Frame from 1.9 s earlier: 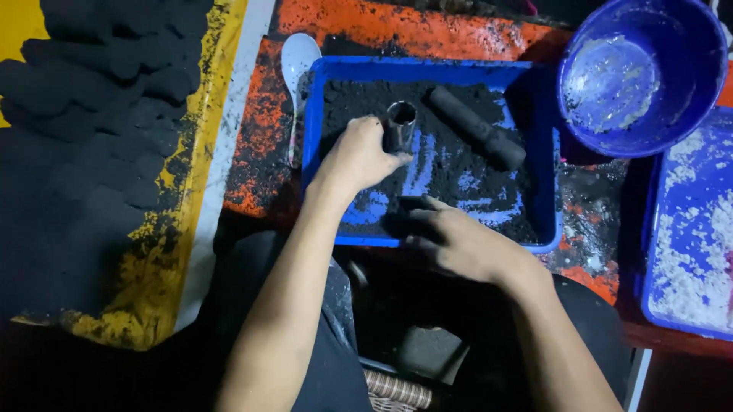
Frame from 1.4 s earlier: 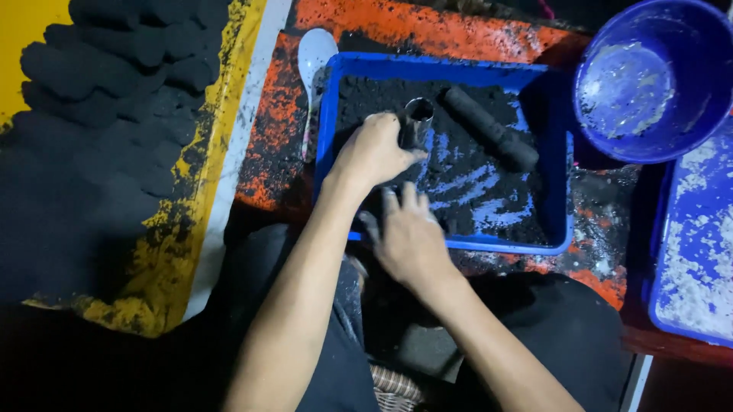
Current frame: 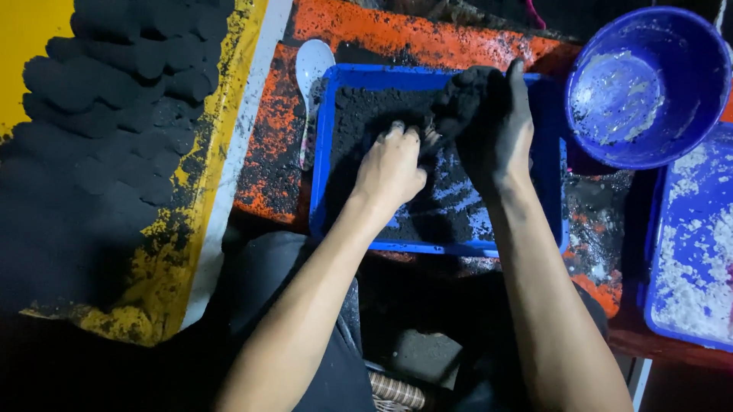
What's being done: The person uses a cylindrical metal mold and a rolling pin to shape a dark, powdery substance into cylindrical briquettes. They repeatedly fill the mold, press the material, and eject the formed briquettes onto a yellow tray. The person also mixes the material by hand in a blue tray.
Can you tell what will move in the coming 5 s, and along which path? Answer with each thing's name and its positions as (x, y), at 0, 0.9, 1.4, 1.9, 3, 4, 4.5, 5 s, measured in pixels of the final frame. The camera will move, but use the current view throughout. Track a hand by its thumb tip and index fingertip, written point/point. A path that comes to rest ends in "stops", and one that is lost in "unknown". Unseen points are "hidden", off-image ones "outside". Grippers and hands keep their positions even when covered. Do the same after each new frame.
cylindrical metal mold: (428, 137) (416, 135) (412, 133) (412, 131) (416, 132) (417, 144) (406, 138) (408, 136)
left hand: (409, 166)/(413, 148) (415, 161)/(405, 158) (418, 166)/(400, 153) (422, 164)/(402, 151) (423, 164)/(406, 151) (394, 167)/(403, 143) (390, 165)/(393, 152) (406, 159)/(399, 152)
right hand: (518, 62)/(470, 88) (431, 224)/(420, 183) (350, 230)/(354, 219) (418, 244)/(418, 235) (439, 200)/(434, 200) (414, 149)/(414, 128) (429, 128)/(429, 99) (418, 159)/(405, 132)

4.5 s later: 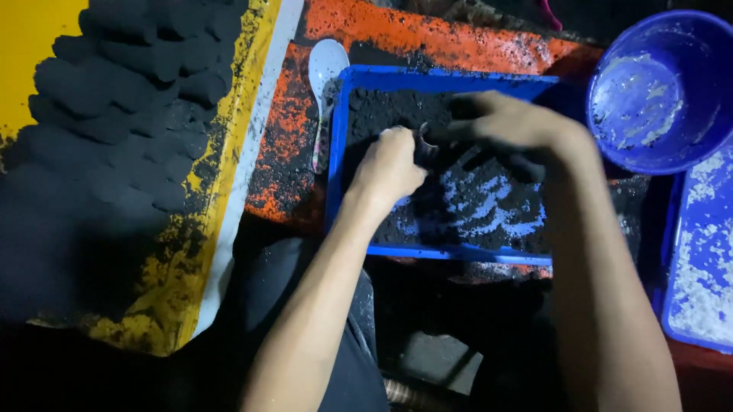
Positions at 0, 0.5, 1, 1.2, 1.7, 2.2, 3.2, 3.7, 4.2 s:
cylindrical metal mold: (426, 144) (428, 143) (429, 145) (430, 144) (430, 143) (433, 141) (433, 144) (442, 148) (434, 147)
left hand: (410, 172)/(412, 158) (427, 166)/(419, 159) (427, 171)/(416, 166) (427, 171)/(416, 168) (435, 176)/(421, 165) (442, 175)/(423, 160) (438, 175)/(424, 159) (426, 173)/(418, 166) (438, 176)/(412, 170)
right hand: (456, 136)/(451, 104) (437, 165)/(423, 137) (486, 230)/(484, 207) (492, 187)/(494, 179) (507, 207)/(510, 193) (455, 233)/(483, 205) (445, 202)/(445, 212) (537, 100)/(474, 94) (497, 138)/(501, 119)

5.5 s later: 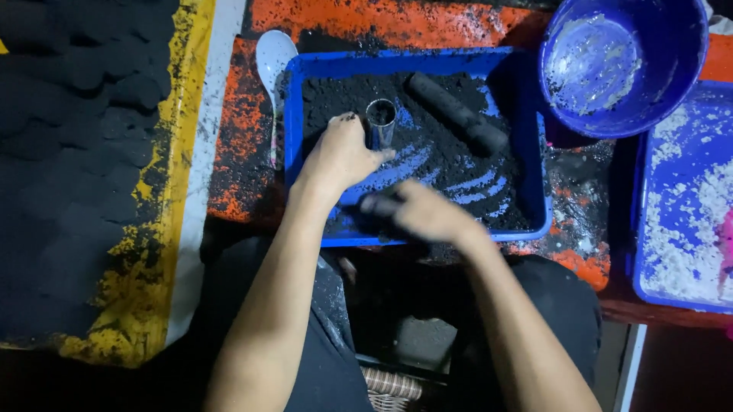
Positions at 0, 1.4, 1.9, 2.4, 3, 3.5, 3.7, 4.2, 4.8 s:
cylindrical metal mold: (380, 124) (401, 130) (407, 140) (408, 145) (397, 150) (383, 142) (381, 138) (392, 136) (378, 138)
blackened rolling pin: (457, 114) hidden hidden (461, 88) (399, 122) (384, 108) (375, 121) (404, 96) (372, 103)
left hand: (388, 153)/(369, 147) (390, 153)/(384, 149) (393, 152)/(391, 151) (399, 156)/(392, 151) (399, 164)/(392, 161) (403, 140)/(394, 150) (401, 146)/(386, 155) (410, 143)/(408, 143) (401, 145)/(392, 156)

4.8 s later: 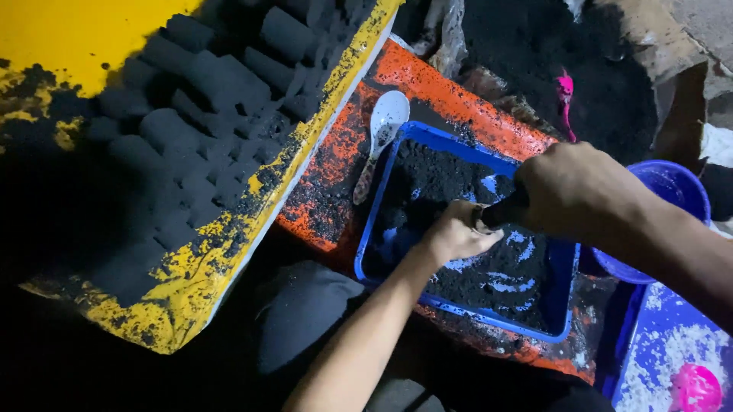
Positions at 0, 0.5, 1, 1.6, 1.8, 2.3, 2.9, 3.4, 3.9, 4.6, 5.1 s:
cylindrical metal mold: (479, 219) (490, 213) (482, 236) (506, 295) (511, 302) (486, 287) (486, 291) (493, 303) (481, 291) stops
blackened rolling pin: (518, 204) (533, 196) (535, 240) (548, 370) (533, 375) (518, 384) (512, 383) (506, 383) (499, 376) (491, 361) (491, 356)
left hand: (498, 232)/(486, 238) (512, 223)/(503, 218) (460, 265)/(488, 213) (497, 258)/(480, 234) (505, 261)/(494, 244) (489, 251)/(489, 240) (483, 244)/(504, 268) (529, 274)/(512, 282) (506, 275)/(491, 279) stops
right hand: (505, 206)/(545, 213) (527, 180)/(574, 199) (538, 216)/(585, 253) (552, 409)/(556, 387) (529, 404)/(530, 387) outside/(519, 386) outside/(511, 385) (492, 411)/outside (489, 400)/(481, 404) (483, 383)/outside (489, 372)/(473, 397)

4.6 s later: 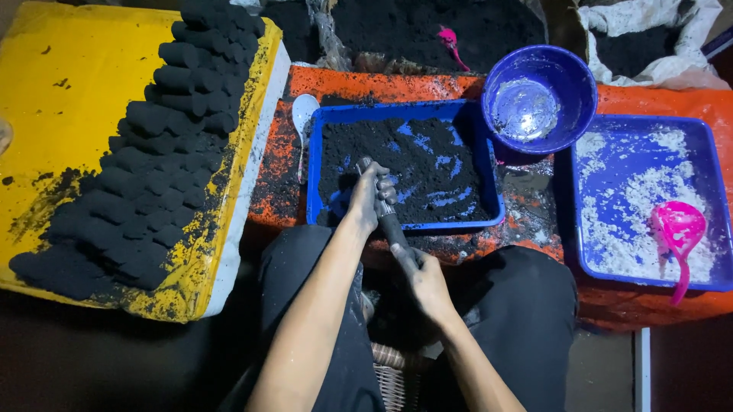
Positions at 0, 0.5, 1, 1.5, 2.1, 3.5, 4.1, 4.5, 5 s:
cylindrical metal mold: (376, 191) (376, 192) (391, 191) (424, 163) (470, 132) (453, 156) stops
blackened rolling pin: (393, 231) (390, 227) (399, 220) (437, 201) (480, 166) (471, 186) (473, 189) (470, 189) (474, 182)
dark cylindrical briquette: (364, 164) (365, 161) (413, 133) (418, 132) (422, 131) (67, 316) (25, 300) outside (17, 219)
left hand: (388, 171)/(377, 179) (389, 168)/(379, 177) (405, 167)/(398, 179) (399, 153)/(389, 152) (429, 146)/(418, 112) (101, 331)/(55, 292) (59, 314)/(24, 294) (5, 249)/outside (37, 229)/(12, 211)
right hand: (393, 250)/(395, 275) (392, 239)/(389, 263) (382, 212)/(379, 232) (419, 194)/(425, 205) (466, 155)/(470, 170) (461, 178)/(474, 181) stops

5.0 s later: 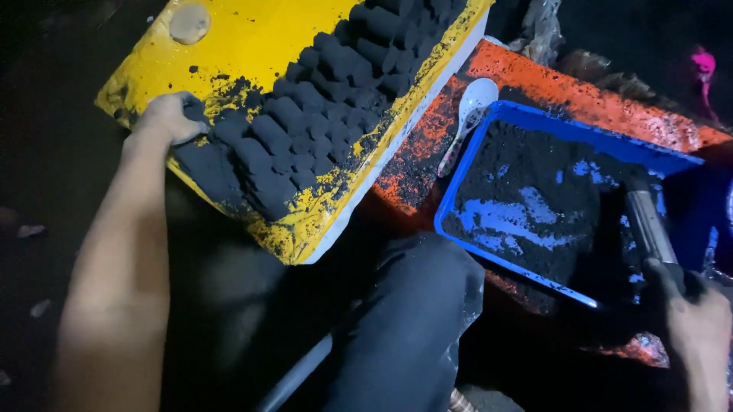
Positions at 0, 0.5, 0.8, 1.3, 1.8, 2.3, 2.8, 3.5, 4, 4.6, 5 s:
cylindrical metal mold: (649, 227) (647, 229) (645, 229) (644, 229) (656, 222) (624, 232) (597, 227) (587, 223) (573, 220) (570, 204) (563, 204)
blackened rolling pin: (667, 274) (665, 276) (664, 278) (663, 277) (676, 275) (662, 282) (632, 286) (641, 279) (656, 271) (672, 261) (673, 265)
dark cylindrical briquette: (195, 112) (192, 113) (193, 114) (215, 120) stops
left hand: (206, 128)/(194, 104) (193, 119)/(182, 107) (198, 120)/(183, 105) (187, 102)/(179, 92) outside (616, 183)/(569, 158) (587, 179)/(565, 177) (580, 167)/(523, 176) (578, 184)/(523, 187) (564, 169)/(526, 181) (560, 168)/(508, 182)
right hand: (651, 259)/(664, 275) (650, 262)/(674, 273) (650, 263)/(679, 274) (654, 267)/(685, 273) (664, 262)/(690, 264) (647, 274)/(650, 261) (637, 251)/(634, 299) (611, 281)/(645, 262) (621, 263)/(666, 255) (656, 268)/(695, 261) (695, 269)/(717, 266)

